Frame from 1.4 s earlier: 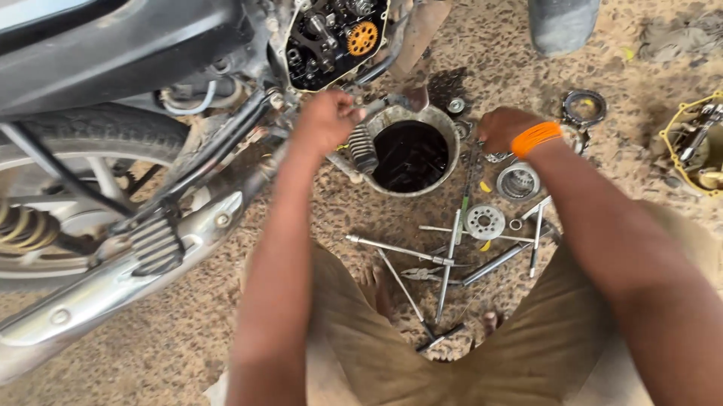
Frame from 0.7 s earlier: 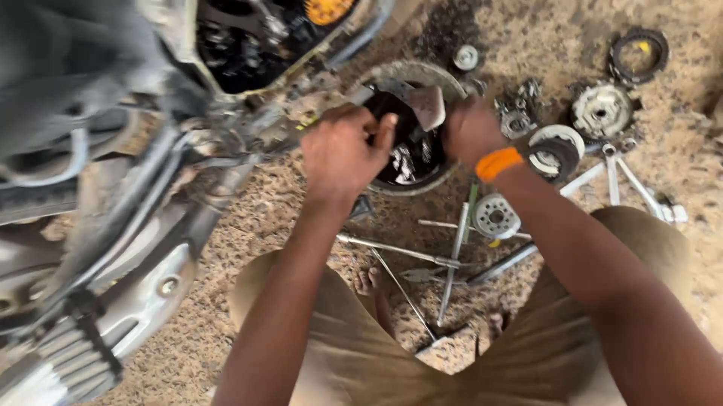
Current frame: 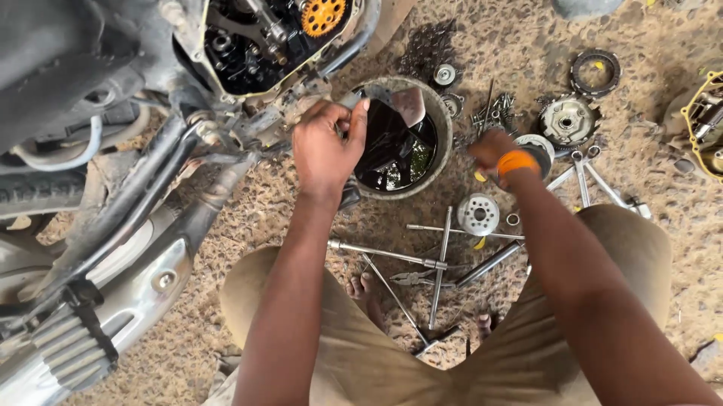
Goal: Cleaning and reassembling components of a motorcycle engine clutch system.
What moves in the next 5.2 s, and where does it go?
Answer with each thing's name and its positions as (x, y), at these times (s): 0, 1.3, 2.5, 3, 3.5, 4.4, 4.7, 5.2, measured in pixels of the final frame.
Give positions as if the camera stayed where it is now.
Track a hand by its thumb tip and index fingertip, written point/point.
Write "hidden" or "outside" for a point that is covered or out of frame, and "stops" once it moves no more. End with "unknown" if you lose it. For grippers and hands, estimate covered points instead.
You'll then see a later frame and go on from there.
green hacksaw blade: (486, 126) (474, 98) (486, 143) stops
left hand: (365, 102)/(349, 126) (367, 176)/(366, 181) (358, 168)/(360, 170) (350, 172)/(347, 177) (344, 181)/(341, 189) (346, 180)/(348, 188) (353, 178)/(361, 182) (345, 176)/(353, 183)
right hand: (474, 158)/(485, 163) (446, 109)/(443, 108) (420, 145)/(422, 139) (391, 152)/(384, 137) (400, 189)/(392, 187) (430, 151)/(426, 135) (409, 175)/(420, 169) (393, 137)/(397, 122)

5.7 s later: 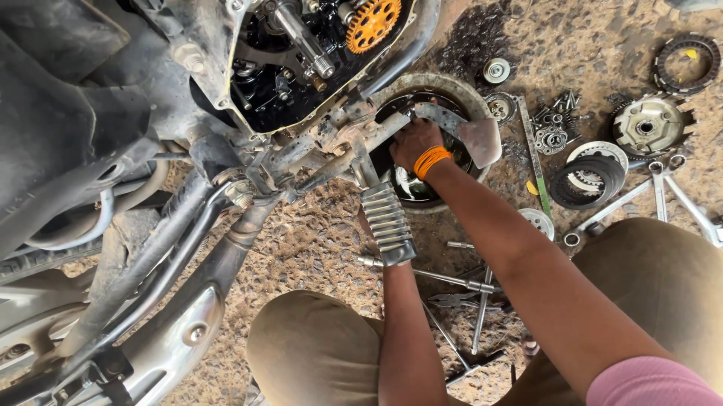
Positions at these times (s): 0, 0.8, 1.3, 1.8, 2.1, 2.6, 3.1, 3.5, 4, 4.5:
round metal oil pan: (427, 142) (425, 141) (418, 132) (415, 127) (414, 130) (395, 133) (395, 133) (395, 133) (395, 133) (405, 132)
left hand: (321, 201)/(329, 208) (313, 224)/(320, 227) (364, 178)/(372, 178) (371, 182)/(378, 180) (361, 180)/(365, 176) (340, 167)/(324, 171) (384, 176)/(330, 164) (377, 179)/(325, 169) (381, 176)/(331, 166) (389, 174)/(342, 163)
right hand: (391, 144)/(398, 132) (387, 170)/(377, 155) (411, 154)/(412, 142) (432, 159)/(434, 142) (435, 165)/(431, 154) (419, 184)/(426, 174) (456, 149)/(446, 138) (583, 73)/(603, 66) (595, 51)/(589, 49) (476, 132)/(486, 120)

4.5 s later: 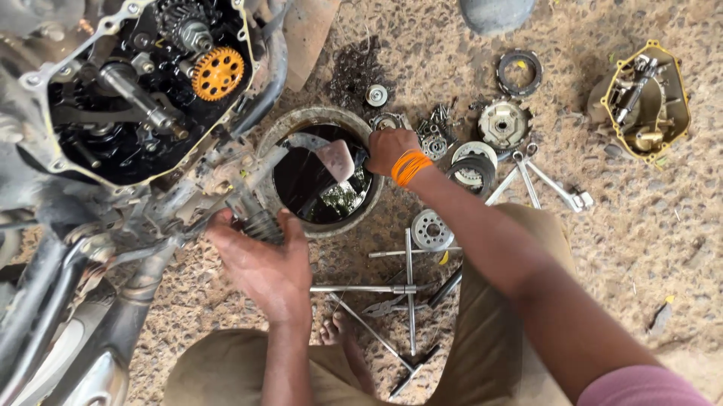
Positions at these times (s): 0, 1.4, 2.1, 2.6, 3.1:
round metal oil pan: (320, 171) (305, 125) (280, 120) stops
left hand: (282, 214)/(230, 214) (297, 202)/(244, 200) (291, 203)/(237, 201) (283, 206)/(232, 203) (294, 236)/(258, 229)
right hand: (376, 160)/(384, 147) (326, 164)/(328, 166) (320, 184)/(327, 177) (317, 225)/(313, 214) (356, 242)/(344, 234)

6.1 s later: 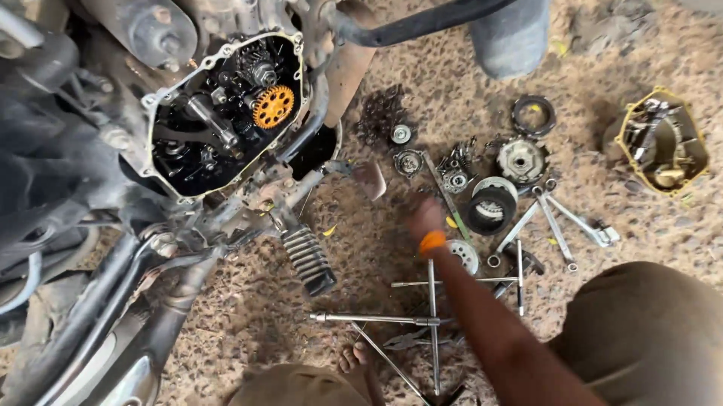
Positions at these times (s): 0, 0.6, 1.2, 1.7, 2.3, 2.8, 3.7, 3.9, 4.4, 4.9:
green hacksaw blade: (446, 196) (446, 196) (440, 195) (466, 175) outside (480, 342) hidden hidden hidden (431, 329)
round three-lug metal cover: (408, 161) (357, 248) (302, 343) outside (391, 322) (408, 329) (403, 321) (404, 328) (405, 332) (407, 345)
left hand: (298, 391)/(293, 382) (338, 268)/(349, 267) (277, 349)/(303, 343) outside (372, 399)/(450, 340) (363, 338)/(432, 324) (369, 328)/(402, 312) (373, 328)/(405, 318) (388, 333)/(415, 320) (368, 346)/(408, 330)
right hand: (403, 213)/(411, 198) (386, 220)/(392, 189) (447, 211)/(457, 203) (463, 190)/(472, 171) outside (496, 367)/(479, 337) (445, 380)/(428, 353) (446, 384)/(430, 361) (457, 383)/(437, 364) (457, 384)/(431, 366)

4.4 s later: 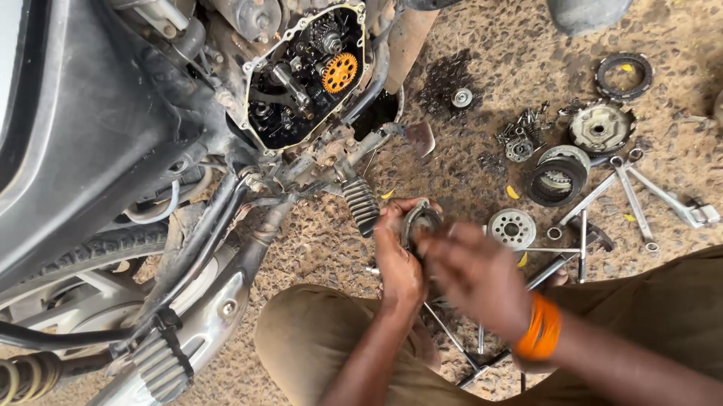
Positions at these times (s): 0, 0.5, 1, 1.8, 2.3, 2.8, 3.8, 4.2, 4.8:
green hacksaw blade: hidden (431, 208) (474, 209) (570, 212) (439, 208) (564, 276) (421, 220) (420, 212) (426, 220)
round three-lug metal cover: (421, 229) (421, 238) (412, 234) (397, 207) (405, 217) (393, 213) (383, 213) (384, 210) (396, 217)
left hand: (400, 211)/(423, 205) (384, 217)/(415, 210) (374, 213)/(403, 203) (355, 181)/(407, 170) (388, 193)/(421, 184) (370, 197)/(401, 177) (350, 202)/(383, 182) (354, 200)/(385, 178) (374, 203)/(409, 182)
right hand: (445, 245)/(428, 224) (446, 248)/(425, 226) (448, 239)/(437, 220) (477, 208)/(456, 188) (460, 226)/(437, 196) (446, 237)/(431, 215) (436, 244)/(423, 229) (447, 231)/(434, 208) (443, 245)/(426, 226)

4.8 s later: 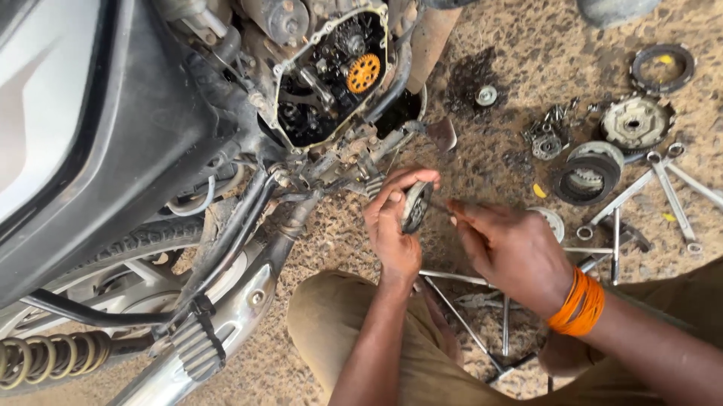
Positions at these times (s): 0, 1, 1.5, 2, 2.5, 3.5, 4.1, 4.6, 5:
green hacksaw blade: (445, 209) (442, 213) (452, 207) (463, 200) (443, 214) hidden hidden hidden (558, 231)
round three-lug metal cover: (416, 208) (417, 210) (419, 204) (406, 200) (405, 210) (402, 213) (404, 213) (406, 216) (410, 218)
left hand: (394, 193)/(429, 174) (394, 188)/(433, 175) (393, 190)/(433, 176) (359, 178)/(408, 165) (340, 195)/(408, 177) (328, 207)/(392, 179) (328, 203)/(404, 176) (327, 201)/(411, 182) (335, 197)/(419, 185)
right hand: (461, 237)/(445, 218) (456, 236)/(445, 213) (454, 250)/(443, 222) (471, 219)/(469, 198) (451, 229)/(452, 214) (459, 232)/(461, 225) (470, 244)/(462, 230) (472, 224)/(469, 213) (480, 240)/(471, 232)

